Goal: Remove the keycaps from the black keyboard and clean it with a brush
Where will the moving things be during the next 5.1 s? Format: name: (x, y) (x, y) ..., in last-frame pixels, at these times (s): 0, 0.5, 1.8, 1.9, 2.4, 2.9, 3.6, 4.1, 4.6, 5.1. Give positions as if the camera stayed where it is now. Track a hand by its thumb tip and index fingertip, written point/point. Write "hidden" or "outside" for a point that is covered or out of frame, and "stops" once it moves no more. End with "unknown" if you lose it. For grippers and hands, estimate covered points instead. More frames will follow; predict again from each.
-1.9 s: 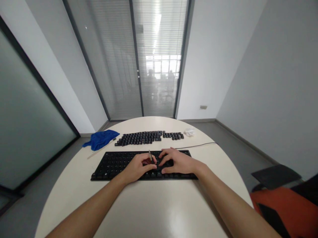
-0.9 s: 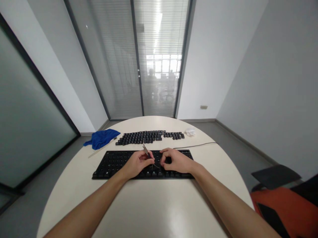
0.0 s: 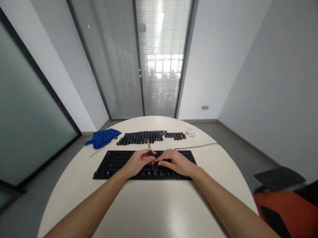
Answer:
black keyboard: (146, 165) (146, 165) (146, 165) (146, 165) (146, 165) (146, 165) (147, 166) (139, 167) (136, 167) (136, 167)
wire keycap puller: (151, 153) (148, 150) (142, 147) (142, 148) (144, 149) (144, 150) (145, 153) (152, 158) (154, 160) (155, 161)
wide black Shift keycap: (156, 167) (160, 153) (162, 146) (161, 147) (157, 141) stops
left hand: (155, 158)/(156, 154) (153, 152)/(153, 151) (147, 148)/(148, 148) (147, 149)/(148, 149) (149, 150)/(149, 150) (151, 151)/(150, 150) (151, 153)/(151, 151) (155, 160)/(158, 151) (158, 163)/(161, 160) (159, 163)/(159, 164)
right hand: (158, 164)/(153, 163) (164, 150)/(161, 149) (166, 147)/(165, 145) (165, 147)/(164, 145) (161, 142)/(159, 141) (160, 143)/(159, 139) (170, 161)/(167, 151) (163, 161)/(160, 154) (164, 158)/(159, 153) (165, 162)/(161, 164)

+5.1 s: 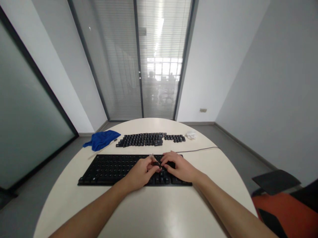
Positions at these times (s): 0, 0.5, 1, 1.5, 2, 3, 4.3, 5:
black keyboard: (136, 170) (136, 170) (136, 170) (136, 170) (136, 170) (136, 170) (125, 172) (125, 172)
wire keycap puller: (156, 164) (152, 159) (151, 159) (151, 159) (151, 159) (151, 159) (157, 166) (150, 158)
small black keycap: (162, 172) (161, 170) (160, 171) (171, 151) (168, 145) (168, 141) stops
left hand: (160, 166)/(159, 167) (159, 160)/(153, 160) (159, 160)/(152, 159) (158, 160)/(151, 160) (158, 160)/(151, 160) (158, 160)/(152, 160) (159, 170)/(159, 171) (157, 159)/(152, 161)
right hand: (166, 165)/(162, 167) (164, 176)/(161, 170) (162, 173)/(161, 171) (172, 150)/(171, 149) (171, 146)/(168, 145) (172, 147)/(172, 145) (168, 168)/(166, 163) (163, 174)/(159, 172)

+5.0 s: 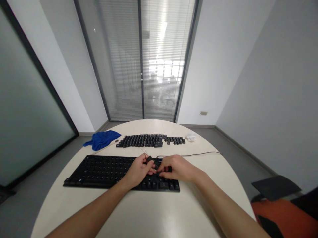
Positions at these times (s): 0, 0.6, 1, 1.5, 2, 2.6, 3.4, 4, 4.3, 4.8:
wire keycap puller: (150, 159) (149, 159) (149, 160) (150, 160) (151, 161) (151, 161) (152, 162) (158, 167) (162, 171) (156, 164)
small black keycap: (158, 173) (163, 162) (179, 145) stops
left hand: (157, 161)/(152, 162) (156, 159)/(150, 162) (156, 161)/(151, 162) (157, 162)/(151, 163) (158, 162)/(152, 164) (158, 163)/(151, 164) (158, 163)/(152, 163) (161, 170)/(161, 171) (164, 174)/(165, 174) (161, 167)/(160, 167)
right hand: (162, 175)/(159, 173) (164, 163)/(163, 162) (181, 146)/(179, 145) (178, 148)/(176, 146) (179, 147)/(177, 146) (179, 147)/(177, 146) (179, 148)/(177, 148) (175, 169)/(171, 159) (173, 169)/(170, 159) (169, 180)/(167, 177)

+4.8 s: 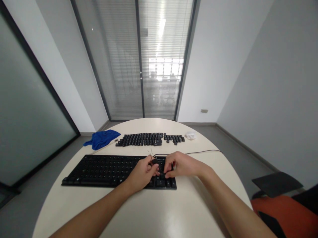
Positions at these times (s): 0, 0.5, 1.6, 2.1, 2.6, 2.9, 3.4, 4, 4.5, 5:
wire keycap puller: (155, 162) (151, 158) (152, 159) (153, 159) (154, 162) (158, 165) (165, 169) (160, 163) (153, 157) (154, 159)
small black keycap: (162, 175) (160, 171) (181, 143) stops
small black keycap: hidden hidden hidden hidden hidden hidden hidden (168, 175) (164, 168) (167, 155)
left hand: (159, 164)/(158, 165) (159, 159)/(154, 161) (159, 161)/(153, 162) (159, 161)/(153, 162) (160, 164)/(157, 165) (161, 168)/(161, 169) (166, 173)/(167, 171) (165, 166)/(164, 167) (161, 157)/(155, 160) (162, 159)/(156, 161)
right hand: (167, 178)/(165, 175) (165, 173)/(161, 171) (182, 145)/(181, 144) (182, 145)/(180, 144) (182, 145)/(180, 145) (182, 147)/(183, 148) (175, 169)/(170, 159) (171, 173)/(172, 171) (167, 171)/(164, 168) (169, 156)/(168, 156)

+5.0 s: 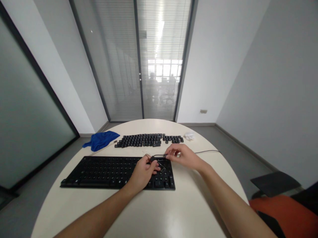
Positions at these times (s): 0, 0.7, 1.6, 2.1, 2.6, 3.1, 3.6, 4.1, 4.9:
wire keycap puller: (153, 159) (153, 161) (153, 162) (155, 163) (158, 167) (163, 162) (169, 166) (170, 170) (169, 169)
small black keycap: (165, 155) (181, 145) stops
left hand: (160, 160)/(155, 162) (160, 161)/(154, 163) (160, 162)/(156, 163) (161, 165)/(157, 165) (161, 169)/(161, 170) (166, 165)/(167, 168) (172, 169)/(170, 174) (171, 173)/(169, 178) (171, 172)/(168, 178)
right hand: (167, 157)/(166, 156) (183, 147)/(182, 146) (182, 146)/(182, 146) (183, 145)/(181, 144) (181, 146)/(180, 145) (172, 165)/(167, 162) (171, 166)/(166, 163) (171, 167)/(166, 163) (179, 175)/(179, 172)

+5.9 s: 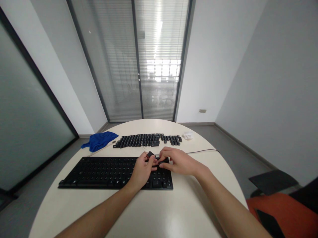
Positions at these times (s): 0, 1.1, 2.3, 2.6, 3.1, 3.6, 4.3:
wire keycap puller: (150, 155) (151, 156) (152, 158) (153, 158) (158, 167) (163, 175) (153, 159)
long black Enter keycap: (162, 162) (184, 142) (182, 144) stops
small black keycap: (164, 184) (164, 184) (164, 184) (164, 184) (164, 184) (164, 184) (162, 175)
left hand: (157, 154)/(154, 158) (157, 154)/(154, 158) (160, 157)/(156, 160) (160, 158)/(156, 161) (160, 170)/(160, 175) (164, 178)/(164, 181) (160, 161)/(154, 165)
right hand: (163, 165)/(162, 164) (185, 144)/(184, 142) (184, 145)/(184, 144) (185, 145)/(184, 145) (182, 142)/(181, 144) (167, 157)/(166, 159) (166, 181)/(162, 175)

